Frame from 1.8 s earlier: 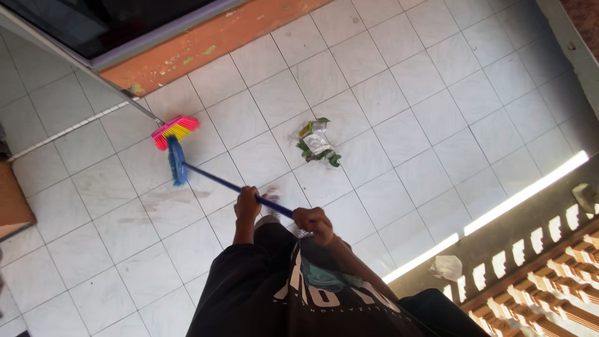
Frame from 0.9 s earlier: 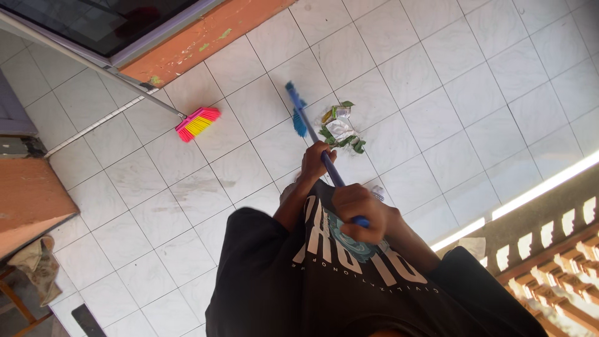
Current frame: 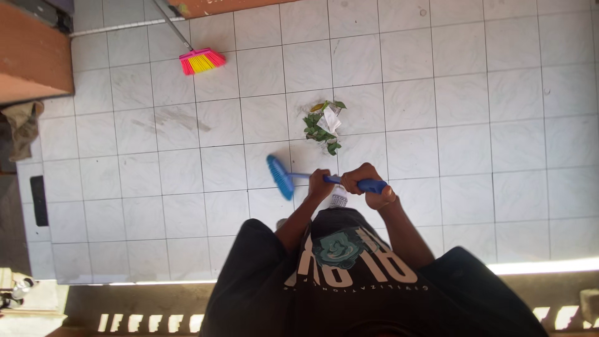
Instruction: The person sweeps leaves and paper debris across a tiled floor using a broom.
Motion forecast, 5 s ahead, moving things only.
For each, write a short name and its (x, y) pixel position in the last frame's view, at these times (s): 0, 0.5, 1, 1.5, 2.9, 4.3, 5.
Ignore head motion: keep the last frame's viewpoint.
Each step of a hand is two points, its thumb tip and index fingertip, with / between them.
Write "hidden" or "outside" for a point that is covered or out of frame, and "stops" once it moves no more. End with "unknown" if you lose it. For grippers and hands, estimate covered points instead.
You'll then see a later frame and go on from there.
blue broom: (314, 177) (290, 180) (270, 227) (353, 198) (428, 173) (361, 166) (516, 194)
pile of green leaves and crumpled paper: (324, 124) (324, 124) (324, 124) (324, 124) (324, 124) (345, 138) (448, 142)
left hand: (336, 174)/(329, 177) (323, 176)/(310, 179) (303, 212)/(295, 216) (370, 178)/(360, 187) (440, 166)/(427, 169) (373, 162)/(373, 164) (508, 201)/(505, 191)
right hand: (393, 186)/(363, 191) (342, 284)/(325, 249) (330, 275)/(310, 259) (452, 226)/(410, 215) outside/(560, 189) (388, 216)/(413, 206) (559, 212)/(564, 208)

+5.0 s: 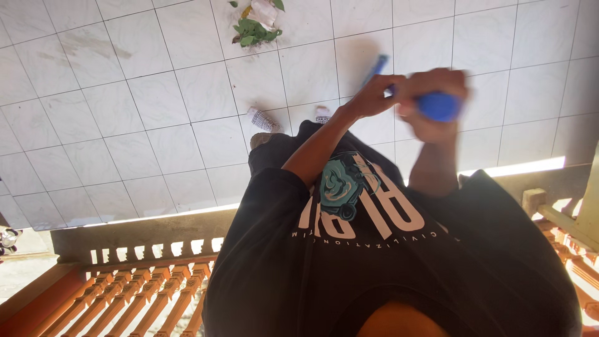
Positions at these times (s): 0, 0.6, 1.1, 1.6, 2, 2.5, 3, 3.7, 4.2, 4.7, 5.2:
blue broom: (391, 90) (368, 29) outside outside outside outside outside outside outside outside outside
pile of green leaves and crumpled paper: (256, 23) outside (258, 15) stops
left hand: (404, 100)/(404, 88) (396, 35)/(379, 48) (352, 5)/outside outside outside outside outside outside outside outside outside
right hand: (395, 105)/(404, 99) (461, 65)/(468, 80) (259, 12)/(269, 10) outside outside outside outside unknown

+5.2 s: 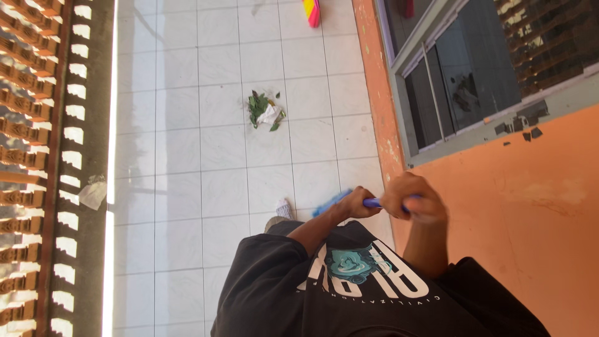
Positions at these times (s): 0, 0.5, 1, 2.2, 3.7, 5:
blue broom: (358, 202) (300, 156) (241, 155) (267, 143) (149, 88) outside
left hand: (378, 211)/(370, 210) (330, 165)/(326, 167) (278, 153)/(271, 153) (288, 148)/(278, 149) (196, 104)/(191, 106) (177, 22)/(176, 26)
right hand: (413, 203)/(407, 216) (350, 165)/(340, 173) (320, 95)/(312, 109) (295, 98)/(303, 103) (119, 67)/(135, 68) outside

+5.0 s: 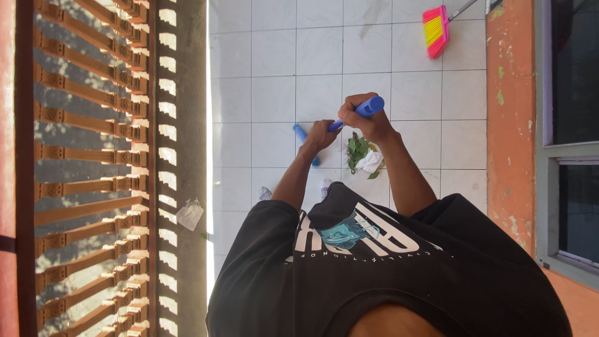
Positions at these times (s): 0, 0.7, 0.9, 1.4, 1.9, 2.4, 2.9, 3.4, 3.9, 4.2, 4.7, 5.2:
blue broom: (329, 128) (250, 109) (277, 99) (268, 74) (273, 30) (391, 9) outside outside outside outside outside outside
left hand: (340, 129)/(336, 129) (272, 119)/(268, 117) (301, 113)/(299, 112) (291, 94)/(289, 95) (293, 43)/(287, 48) (393, 45)/(388, 49) outside outside outside outside outside outside
right hand: (341, 111)/(358, 122) (262, 108)/(268, 111) (279, 85)/(291, 96) (267, 60)/(275, 72) (283, 26)/(292, 33) outside outside outside outside outside outside outside

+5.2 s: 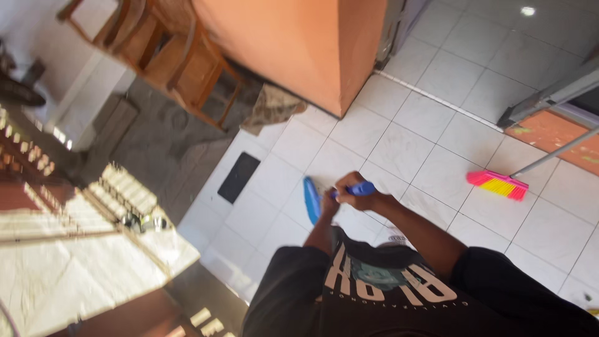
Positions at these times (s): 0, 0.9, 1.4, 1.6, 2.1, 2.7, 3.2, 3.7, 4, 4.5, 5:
blue broom: (335, 195) (401, 213) (537, 293) (590, 325) (459, 277) (424, 274) (482, 297) (437, 253) (514, 298) outside (548, 294)
left hand: (349, 190)/(340, 179) (406, 208)/(398, 205) (519, 291)/(511, 284) (569, 328)/(568, 318) (471, 287)/(463, 277) (429, 277)/(426, 272) (475, 296)/(480, 289) (440, 249)/(433, 244) (515, 286)/(503, 284) outside (551, 292)/(538, 291)
right hand: (340, 200)/(350, 197) (448, 246)/(447, 253) outside outside outside (468, 300)/(461, 302) (496, 325)/(495, 326) (506, 261)/(515, 280) (595, 325)/outside outside outside

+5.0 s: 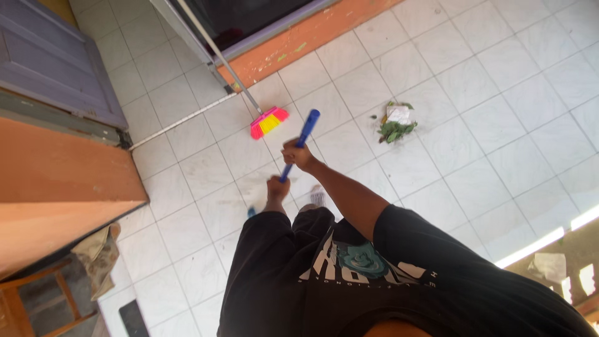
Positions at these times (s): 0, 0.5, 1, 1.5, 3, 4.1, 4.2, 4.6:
blue broom: (281, 181) (331, 116) (326, 116) (354, 115) (280, 202) (167, 213) (145, 221) (156, 165)
left hand: (292, 172)/(288, 179) (344, 128)/(340, 132) (328, 125)/(326, 126) (365, 116)/(361, 114) (293, 196)/(291, 195) (188, 202)/(187, 209) (166, 203)/(164, 210) (183, 157)/(184, 163)
right hand: (283, 154)/(297, 156) (331, 94)/(339, 97) (296, 135)/(298, 131) (369, 110)/(379, 107) (297, 205)/(304, 204) (143, 203)/(151, 198) (125, 215)/(135, 208) (109, 157)/(121, 147)

